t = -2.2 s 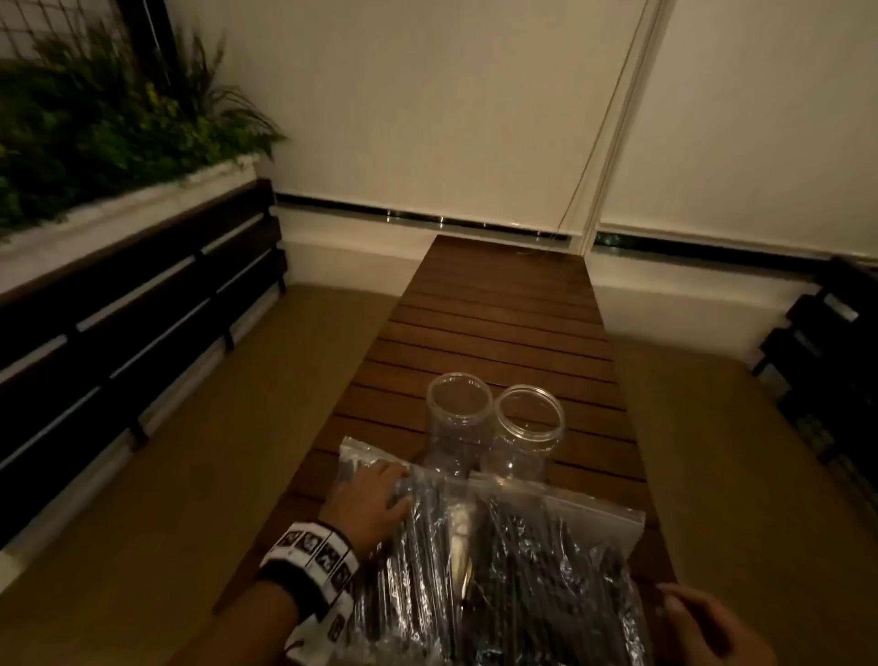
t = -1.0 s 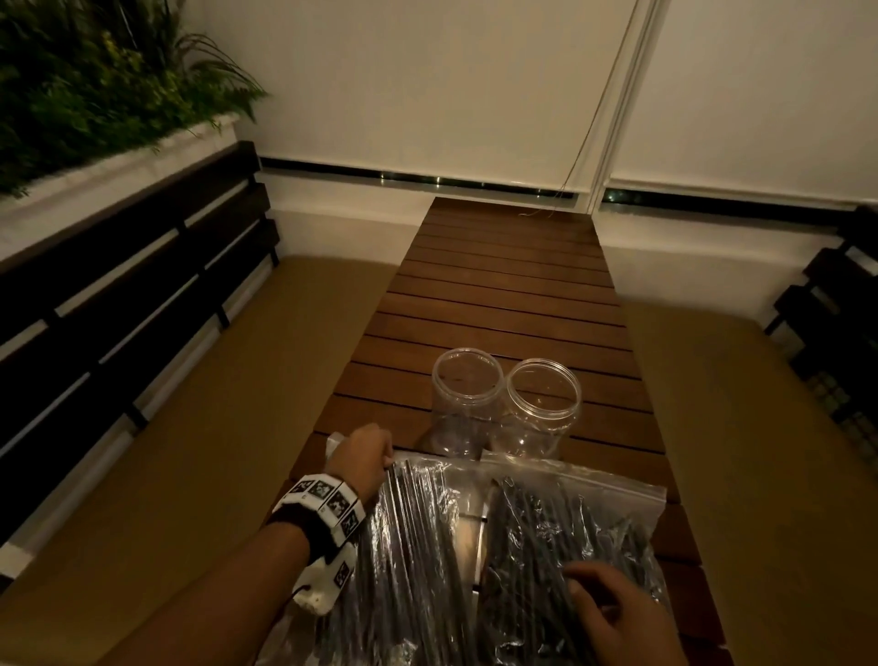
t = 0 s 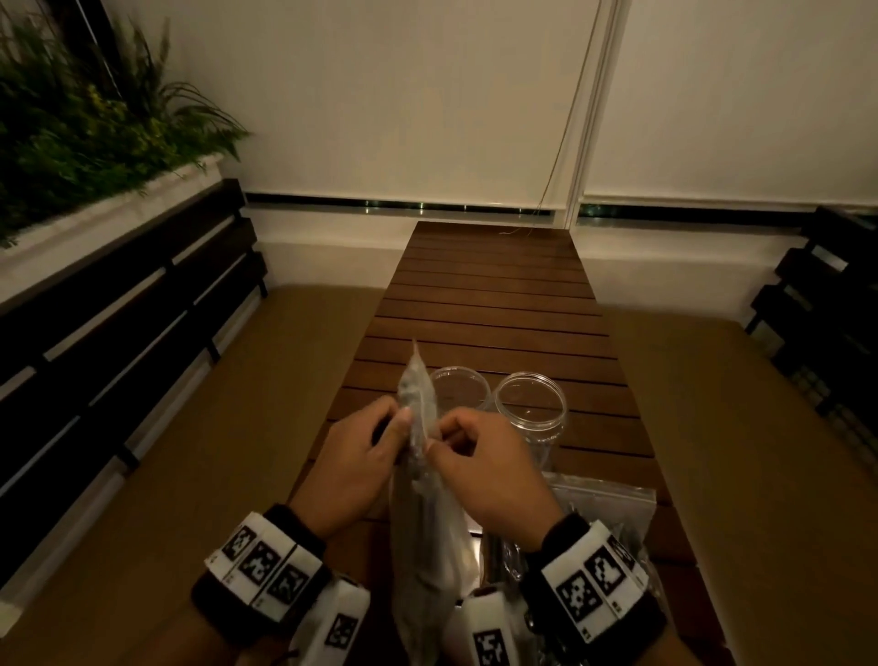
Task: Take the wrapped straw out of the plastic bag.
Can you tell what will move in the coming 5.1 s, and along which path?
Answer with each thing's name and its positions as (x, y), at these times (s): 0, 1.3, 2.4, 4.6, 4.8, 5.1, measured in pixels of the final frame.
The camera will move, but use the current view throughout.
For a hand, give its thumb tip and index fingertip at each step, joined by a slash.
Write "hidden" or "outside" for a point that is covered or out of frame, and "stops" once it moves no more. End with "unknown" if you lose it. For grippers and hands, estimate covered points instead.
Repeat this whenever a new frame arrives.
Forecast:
clear zip plastic bag: (427, 508) (429, 511) (442, 489) (427, 589) (430, 600) (437, 616)
bundle of wrapped black straws: (428, 522) (431, 524) (434, 470) (401, 492) (398, 494) (391, 502)
left hand: (414, 410)/(404, 441) (420, 432)/(413, 450) (410, 514)/(408, 416) (409, 586)/(406, 526) (428, 577)/(411, 507) unknown
right hand: (426, 439)/(425, 448) (437, 443)/(434, 449) (434, 537)/(456, 432) (402, 556)/(414, 488) (397, 572)/(409, 498) (405, 594)/(414, 514)

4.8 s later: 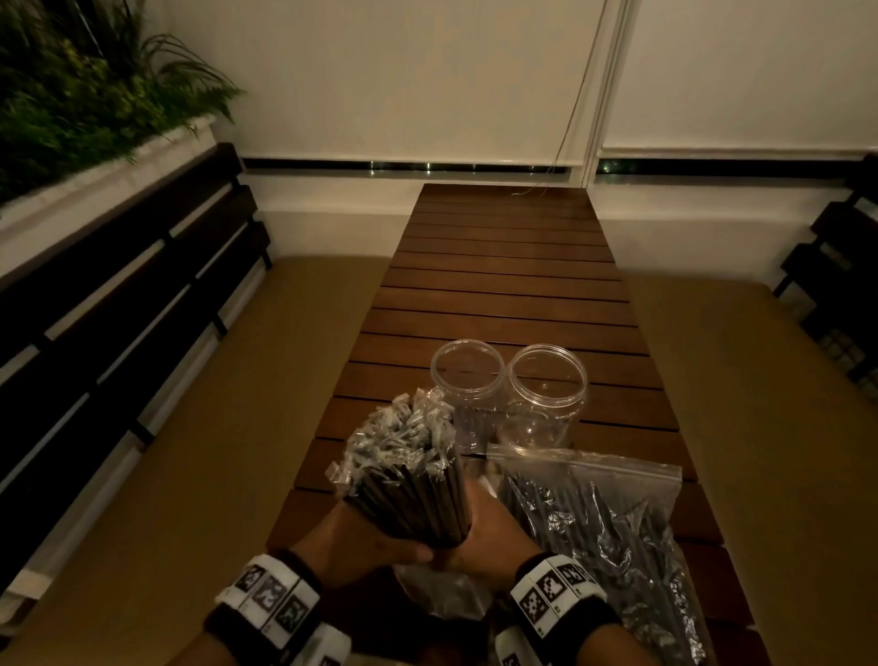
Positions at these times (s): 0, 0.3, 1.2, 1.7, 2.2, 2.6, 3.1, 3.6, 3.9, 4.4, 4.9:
bundle of wrapped black straws: (407, 478) (401, 482) (427, 475) (442, 470) (444, 472) (444, 473) (441, 472) (448, 471) (446, 473) (445, 472) (436, 473)
right hand: (409, 557)/(419, 479) (417, 578)/(425, 495) (435, 507)/(447, 404) (445, 503)/(451, 432) (464, 474)/(463, 434) (456, 483)/(462, 420) (458, 485)/(451, 411) (466, 473)/(468, 414) (466, 474)/(469, 422) (465, 471)/(461, 443) (475, 441)/(473, 417)

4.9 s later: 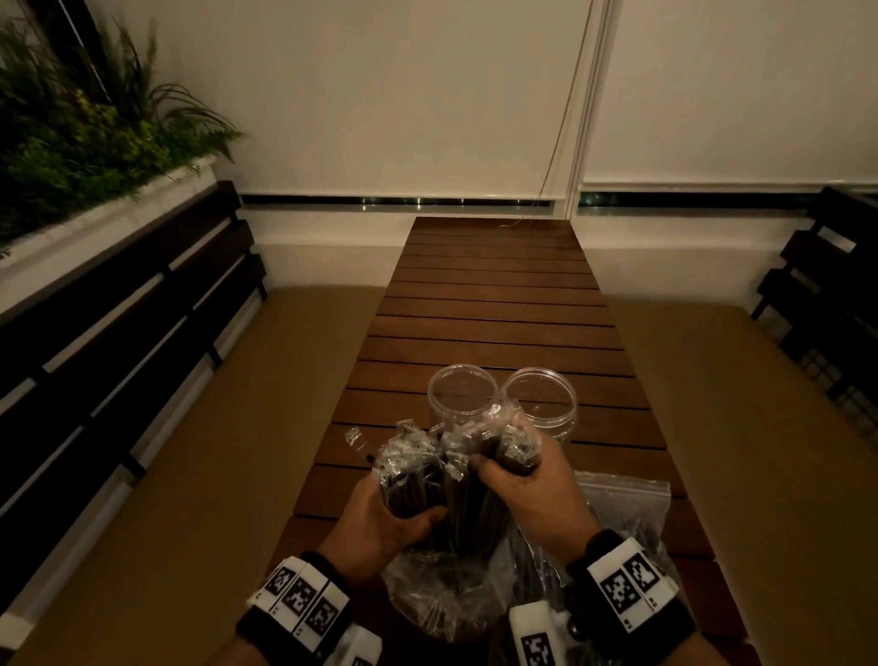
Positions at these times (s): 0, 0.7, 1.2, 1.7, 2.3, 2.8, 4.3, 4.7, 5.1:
bundle of wrapped black straws: (436, 492) (416, 490) (417, 488) (419, 486) (418, 486) (428, 493) (425, 485) stops
bundle of wrapped black straws: hidden (505, 467) (514, 462) (506, 465) (482, 491) (493, 475) (494, 467) (495, 459) (518, 429)
left hand: (445, 512)/(429, 464) (441, 507)/(429, 466) (447, 504)/(427, 459) (447, 500)/(427, 460) (455, 497)/(437, 468) (464, 525)/(433, 431) (456, 490)/(434, 434) stops
right hand: (472, 460)/(470, 436) (479, 444)/(484, 423) (490, 419)/(498, 401) (481, 433)/(485, 417) (427, 567)/(485, 418) (458, 502)/(480, 437) (467, 477)/(465, 451) (466, 457)/(467, 438) (482, 408)/(495, 397)

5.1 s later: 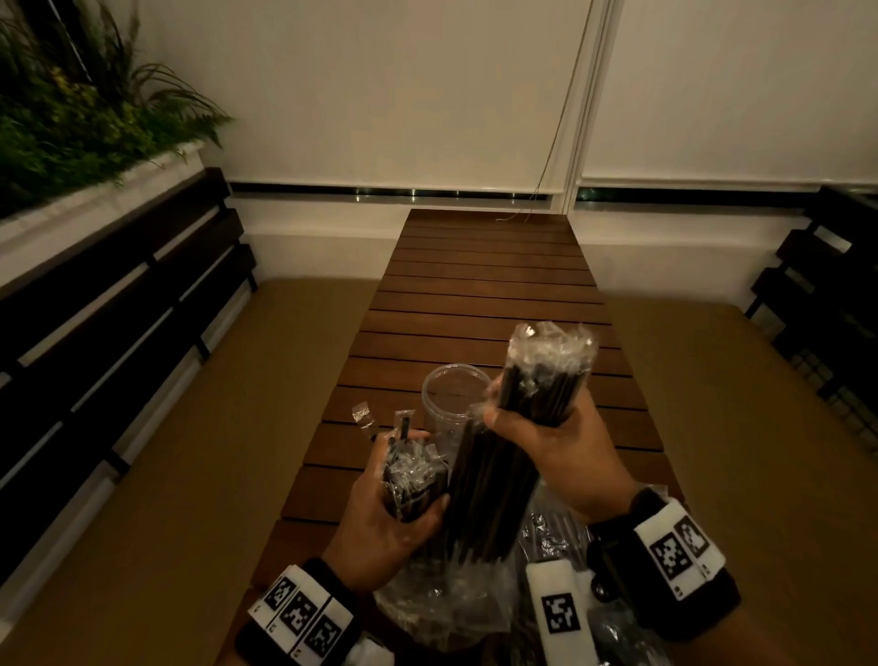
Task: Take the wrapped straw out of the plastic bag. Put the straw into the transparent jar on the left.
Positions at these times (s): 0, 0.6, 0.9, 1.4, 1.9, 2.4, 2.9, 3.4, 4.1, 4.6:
bundle of wrapped black straws: (414, 496) (413, 496) (412, 494) (414, 491) (415, 492) (415, 487) (415, 489) (427, 489) (429, 498) (437, 496)
bundle of wrapped black straws: (519, 439) (584, 311) (593, 253) (511, 271) (485, 309) (463, 363) (462, 372) stops
left hand: (447, 497)/(424, 440) (446, 500)/(420, 443) (443, 501)/(422, 447) (447, 497)/(426, 438) (443, 502)/(426, 444) (448, 492)/(423, 436) (450, 499)/(427, 441) (464, 508)/(433, 426) (465, 534)/(432, 440) (464, 520)/(400, 435)
right hand: (480, 415)/(494, 405) (565, 251)/(573, 231) (575, 192)/(586, 175) (485, 232)/(497, 223) (463, 277)/(474, 270) (449, 357)/(465, 325) (484, 455)/(514, 382) (408, 543)/(418, 451) (415, 543)/(428, 465) (413, 526)/(418, 471)

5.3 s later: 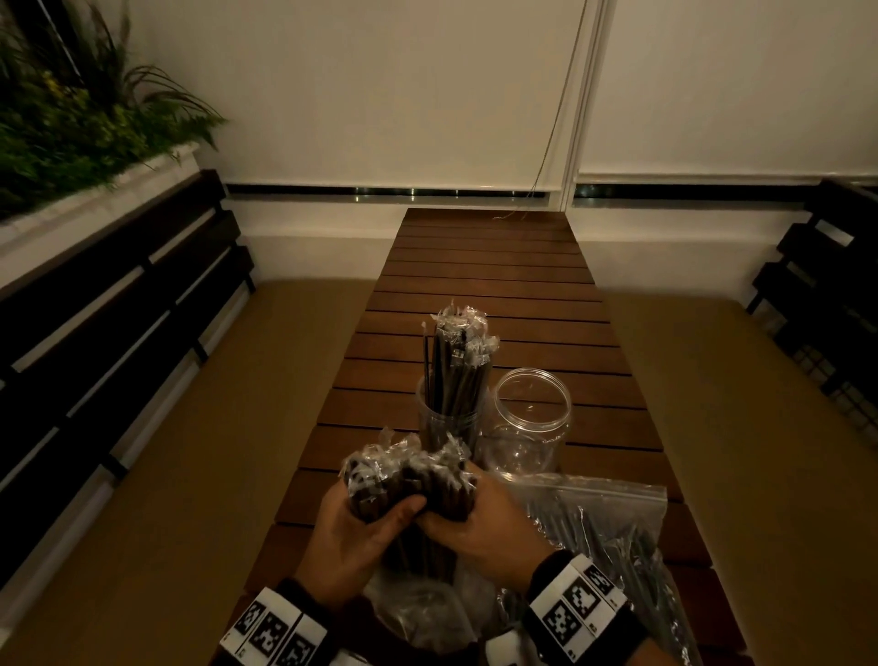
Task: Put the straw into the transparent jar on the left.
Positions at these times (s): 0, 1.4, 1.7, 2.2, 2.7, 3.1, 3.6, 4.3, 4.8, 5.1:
bundle of wrapped black straws: (384, 497) (374, 505) (372, 500) (372, 495) (376, 497) (378, 495) (427, 507) (435, 515) (484, 450) (529, 361)
bundle of wrapped black straws: (444, 494) (464, 314) (449, 340) (446, 369) (451, 375) stops
left hand: (418, 504)/(418, 464) (404, 498)/(407, 485) (404, 497)/(409, 487) (408, 498)/(413, 477) (415, 494)/(410, 482) (409, 490)/(412, 474) (423, 548)/(439, 494) (348, 436)/(360, 424) (419, 408)/(408, 355) (444, 415)/(442, 350)
right hand: (416, 510)/(413, 466) (420, 273)/(418, 260) (417, 316)/(418, 308) (403, 371)/(425, 349) (404, 304)/(416, 266) (411, 351)/(408, 321) (373, 527)/(378, 467) (405, 526)/(412, 482) (441, 459)/(441, 443) (513, 344)/(509, 342)

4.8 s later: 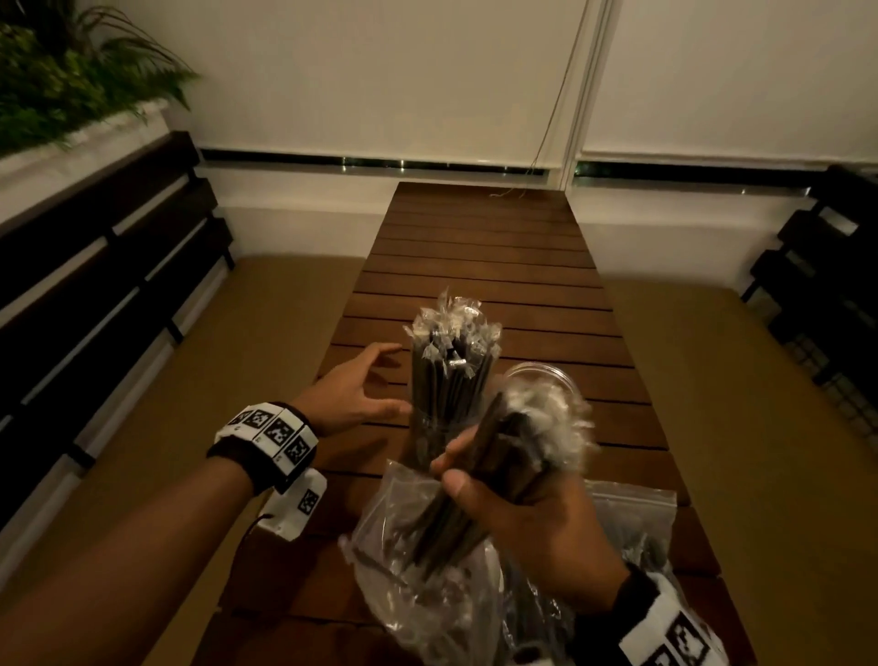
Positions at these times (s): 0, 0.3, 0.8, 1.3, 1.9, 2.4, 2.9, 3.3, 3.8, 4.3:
bundle of wrapped black straws: (501, 474) (564, 373) (560, 319) (545, 327) (552, 337) (547, 334) (543, 337) (539, 336) (545, 303) (494, 301)
single wrapped black straw: hidden hidden hidden (400, 399) (369, 295) (365, 294) hidden hidden hidden hidden
left hand: (415, 408)/(403, 346) (443, 415)/(441, 341) (442, 399)/(441, 339) (411, 378)/(425, 372) (368, 294)/(381, 278) (359, 287)/(375, 269) (410, 368)/(436, 361) (437, 424)/(441, 330) (448, 415)/(464, 346) (445, 418)/(453, 338)
right hand: (448, 483)/(449, 466) (547, 353)/(536, 346) (537, 291)/(535, 289) (527, 296)/(527, 293) (522, 305)/(526, 303) (516, 304)/(520, 301) (517, 303)/(519, 304) (508, 303)/(513, 302) (526, 262)/(527, 262) (455, 279)/(464, 290)

